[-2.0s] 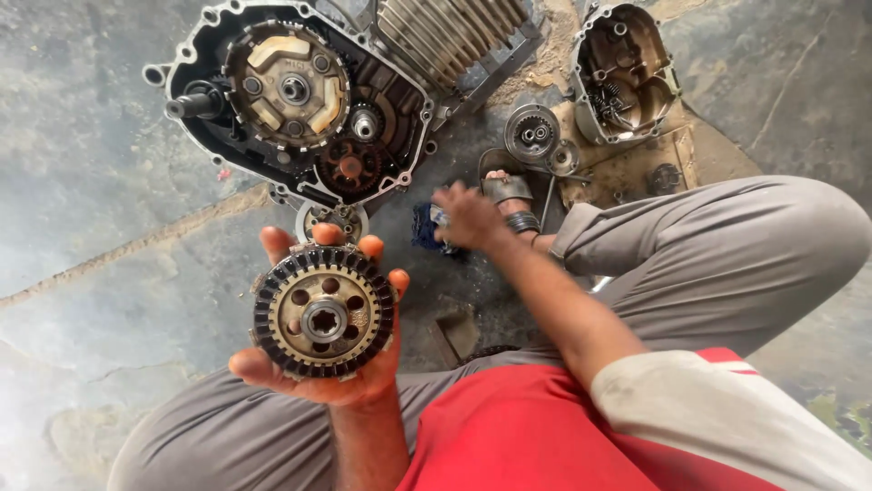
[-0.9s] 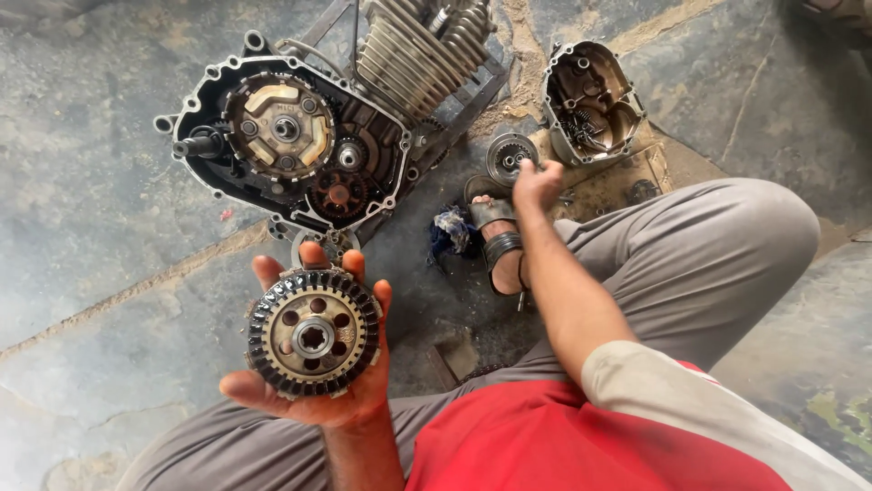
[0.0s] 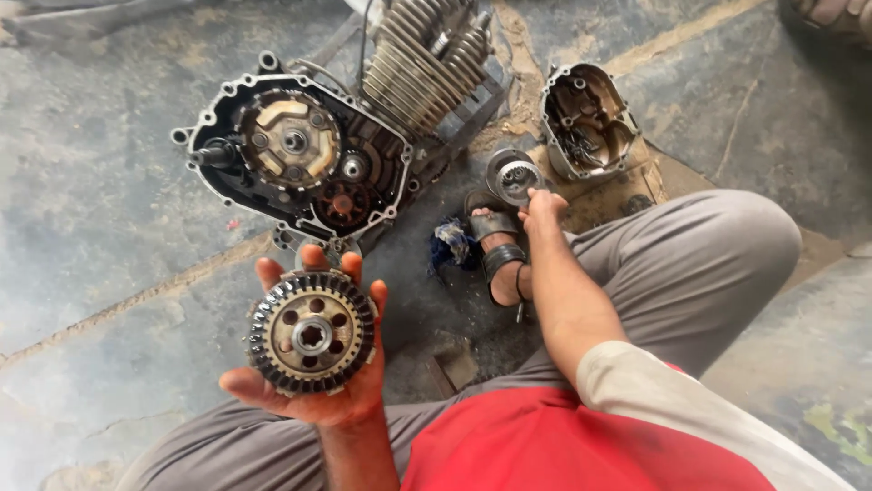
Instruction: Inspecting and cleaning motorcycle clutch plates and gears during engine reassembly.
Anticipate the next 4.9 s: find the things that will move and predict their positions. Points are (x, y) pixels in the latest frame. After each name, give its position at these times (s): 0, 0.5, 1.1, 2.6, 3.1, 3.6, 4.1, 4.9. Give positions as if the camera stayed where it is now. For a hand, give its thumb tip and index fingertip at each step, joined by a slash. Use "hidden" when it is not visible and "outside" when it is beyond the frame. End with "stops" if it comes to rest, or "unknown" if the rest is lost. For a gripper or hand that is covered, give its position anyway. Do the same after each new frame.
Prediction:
splined clutch hub with stacked plates: (312, 333) (327, 363) (332, 370) (354, 364) (344, 360) (345, 358) (346, 357) (361, 344)
toothed steel clutch ring: (519, 181) (562, 107) (331, 372) (398, 306) (407, 274) (392, 274) (394, 281) (358, 348)
left hand: (223, 380)/(277, 276) (239, 414)/(280, 292) (240, 418)/(289, 293) (282, 398)/(321, 283) (270, 395)/(308, 283) (268, 396)/(307, 284) (272, 395)/(313, 281) (258, 377)/(327, 273)
right hand: (532, 188)/(533, 191) (576, 118)/(586, 125) (377, 384)/(375, 397) (427, 371)/(368, 244) (436, 226)/(399, 238) (392, 325)/(385, 200) (394, 357)/(377, 218) (393, 405)/(332, 287)

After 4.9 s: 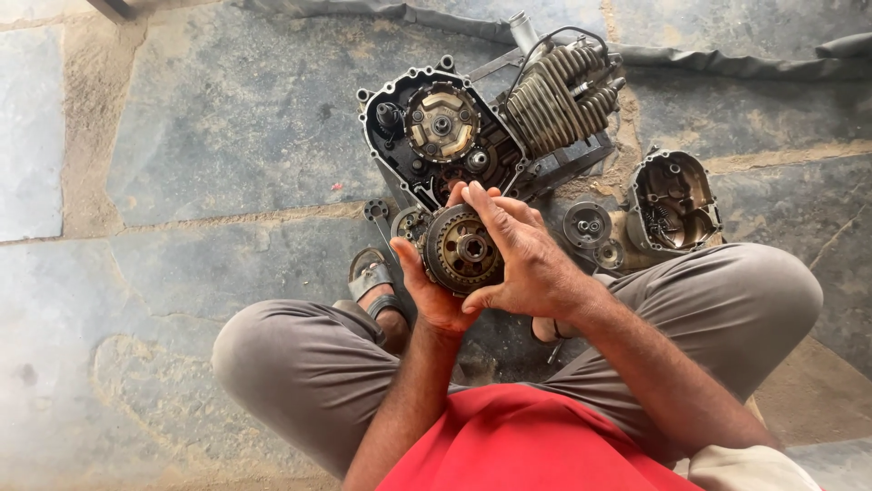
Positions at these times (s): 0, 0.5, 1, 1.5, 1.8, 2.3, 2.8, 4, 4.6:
splined clutch hub with stacked plates: (466, 250) (467, 251) (458, 247) (461, 249) (460, 250) (460, 248) (451, 241) (421, 232) (422, 236)
toothed steel clutch ring: (465, 250) (465, 251) (457, 247) (464, 247) (462, 248) (462, 248) (451, 241) (420, 231) (421, 235)
left hand: (387, 239)/(460, 188) (388, 241)/(462, 194) (377, 246)/(445, 186) (399, 245)/(438, 192) (401, 241)/(430, 191) (405, 237)/(435, 190) (382, 227)/(438, 182) (349, 234)/(410, 174) (350, 239)/(407, 178)
right hand: (468, 313)/(475, 186) (475, 314)/(477, 185) (480, 291)/(487, 179) (493, 283)/(477, 183) (494, 283)/(474, 186) (487, 282)/(473, 190) (467, 282)/(466, 202) (538, 174)/(547, 176) (566, 188)/(562, 186)

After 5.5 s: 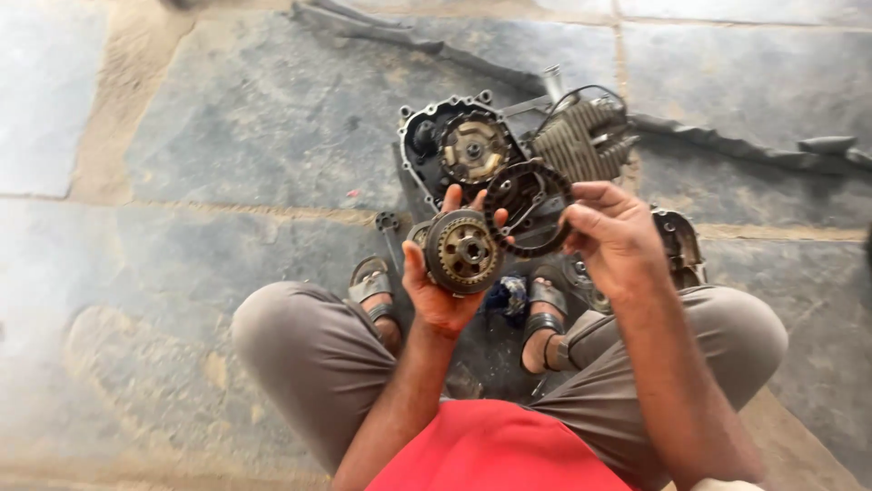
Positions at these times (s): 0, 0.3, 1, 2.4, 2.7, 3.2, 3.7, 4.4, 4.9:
splined clutch hub with stacked plates: (465, 252) (460, 253) (465, 254) (466, 257) (469, 258) (465, 263) (478, 270) (341, 249) (343, 257)
dark clutch friction ring: (529, 209) (461, 253) (465, 254) (467, 257) (471, 258) (465, 263) (480, 269) (341, 249) (343, 257)
round clutch pressure plate with posts: (422, 237) (422, 237) (422, 237) (422, 237) (422, 237) (422, 237) (422, 237) (422, 237) (449, 233)
left hand: (400, 242)/(457, 186) (389, 245)/(453, 190) (380, 239)/(459, 187) (386, 252)/(458, 194) (392, 253)/(462, 193) (393, 256)/(460, 195) (441, 253)/(483, 208) (286, 282)/(306, 191) (283, 288)/(307, 185)
right hand: (573, 205)/(574, 190) (499, 243)/(499, 229) (480, 322)/(496, 209) (469, 315)/(493, 208) (471, 316)/(497, 206) (478, 333)/(504, 202) (471, 339)/(475, 218) (484, 282)/(492, 261) (447, 269)/(444, 259)

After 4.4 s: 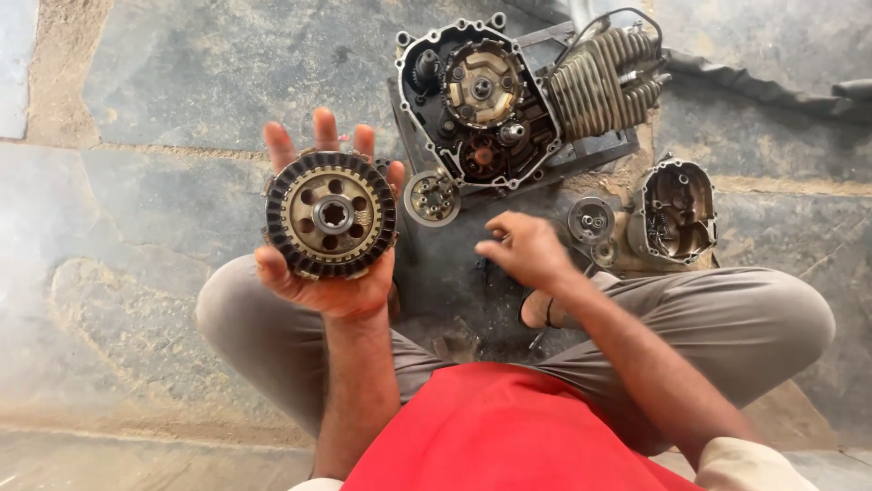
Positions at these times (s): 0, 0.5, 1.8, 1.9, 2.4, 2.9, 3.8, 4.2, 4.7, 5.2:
splined clutch hub with stacked plates: (331, 214) (334, 224) (457, 230) (458, 226) (460, 225) (482, 242) (487, 256) (483, 255) (491, 247) (483, 245)
dark clutch friction ring: (331, 214) (334, 224) (457, 230) (458, 226) (460, 225) (482, 242) hidden hidden hidden hidden
round clutch pressure plate with posts: (432, 198) (437, 192) (590, 228) (607, 236) (605, 225) (519, 251) (485, 263) (487, 262) (486, 257) (478, 252)
left hand: (264, 255)/(286, 137) (260, 263)/(286, 128) (410, 238)/(442, 147) (410, 236)/(441, 147) (417, 231)/(443, 147) (438, 242)/(475, 168) (456, 230)/(494, 182) (458, 228)/(496, 185) (459, 246)/(486, 175) (425, 229)/(477, 169)
right hand: (481, 247)/(490, 225) (440, 229)/(437, 219) (620, 190)/(560, 161) (673, 172)/(553, 161) (660, 182)/(571, 146) (478, 320)/(519, 171) (493, 324)/(492, 185) (490, 337)/(473, 181) (490, 313)/(536, 161) (544, 246)/(560, 130)

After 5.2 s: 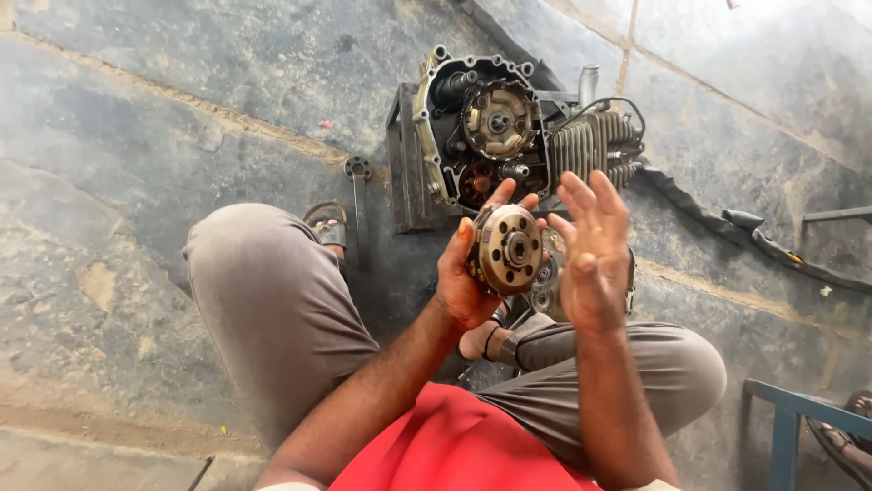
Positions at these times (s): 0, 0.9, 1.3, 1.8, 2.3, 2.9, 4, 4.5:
splined clutch hub with stacked plates: (500, 251) (504, 239) (488, 233) (491, 231) (491, 246) (491, 245) (496, 254) (496, 255)
round clutch pressure plate with posts: (512, 250) (507, 235) (495, 226) (497, 229) (501, 246) (500, 246) (502, 254) (506, 256)
left hand: (460, 217)/(509, 184) (472, 217)/(516, 166) (468, 205)/(493, 172) (420, 188)/(496, 172) (440, 200)/(508, 192) (441, 204)/(509, 195) (490, 226)/(512, 201) (463, 214)/(504, 200)
right hand: (585, 256)/(600, 173) (562, 231)/(541, 208) (526, 232)/(510, 221) (518, 236)/(536, 215) (490, 275)/(480, 244) (484, 270)/(485, 251) (471, 319)/(506, 209) (480, 298)/(506, 205)

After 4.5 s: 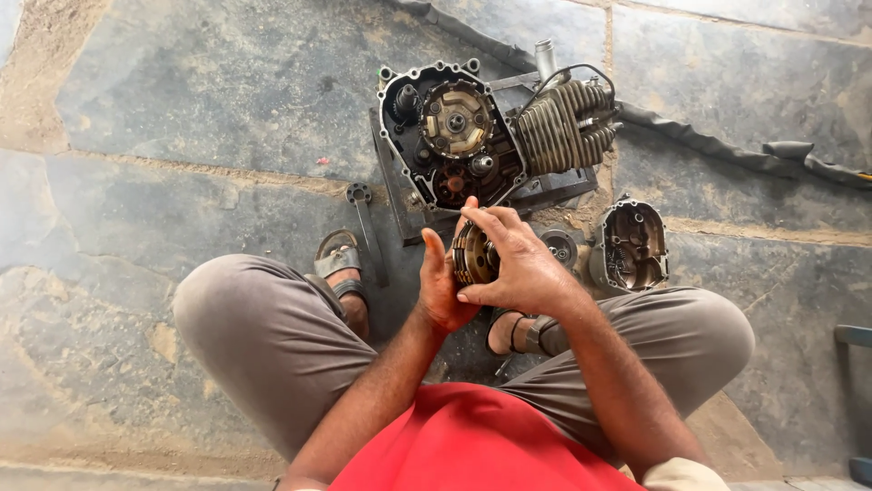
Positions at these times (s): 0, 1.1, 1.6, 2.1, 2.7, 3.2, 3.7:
splined clutch hub with stacked plates: (471, 256) (467, 253) (486, 221) (490, 237) (484, 232) (475, 236) (486, 176)
round clutch pressure plate with posts: (481, 255) (478, 251) (494, 222) (496, 237) (487, 231) (479, 234) (488, 175)
left hand: (424, 228)/(471, 200) (414, 221)/(466, 187) (467, 231)/(461, 197) (473, 232)/(473, 216) (493, 243)/(479, 208) (480, 242)/(471, 216) (471, 178)/(461, 149)
right hand: (464, 302)/(467, 207) (466, 291)/(449, 217) (480, 268)/(476, 164) (494, 278)/(473, 188) (491, 275)/(470, 193) (474, 292)/(461, 176) (527, 182)/(518, 150)

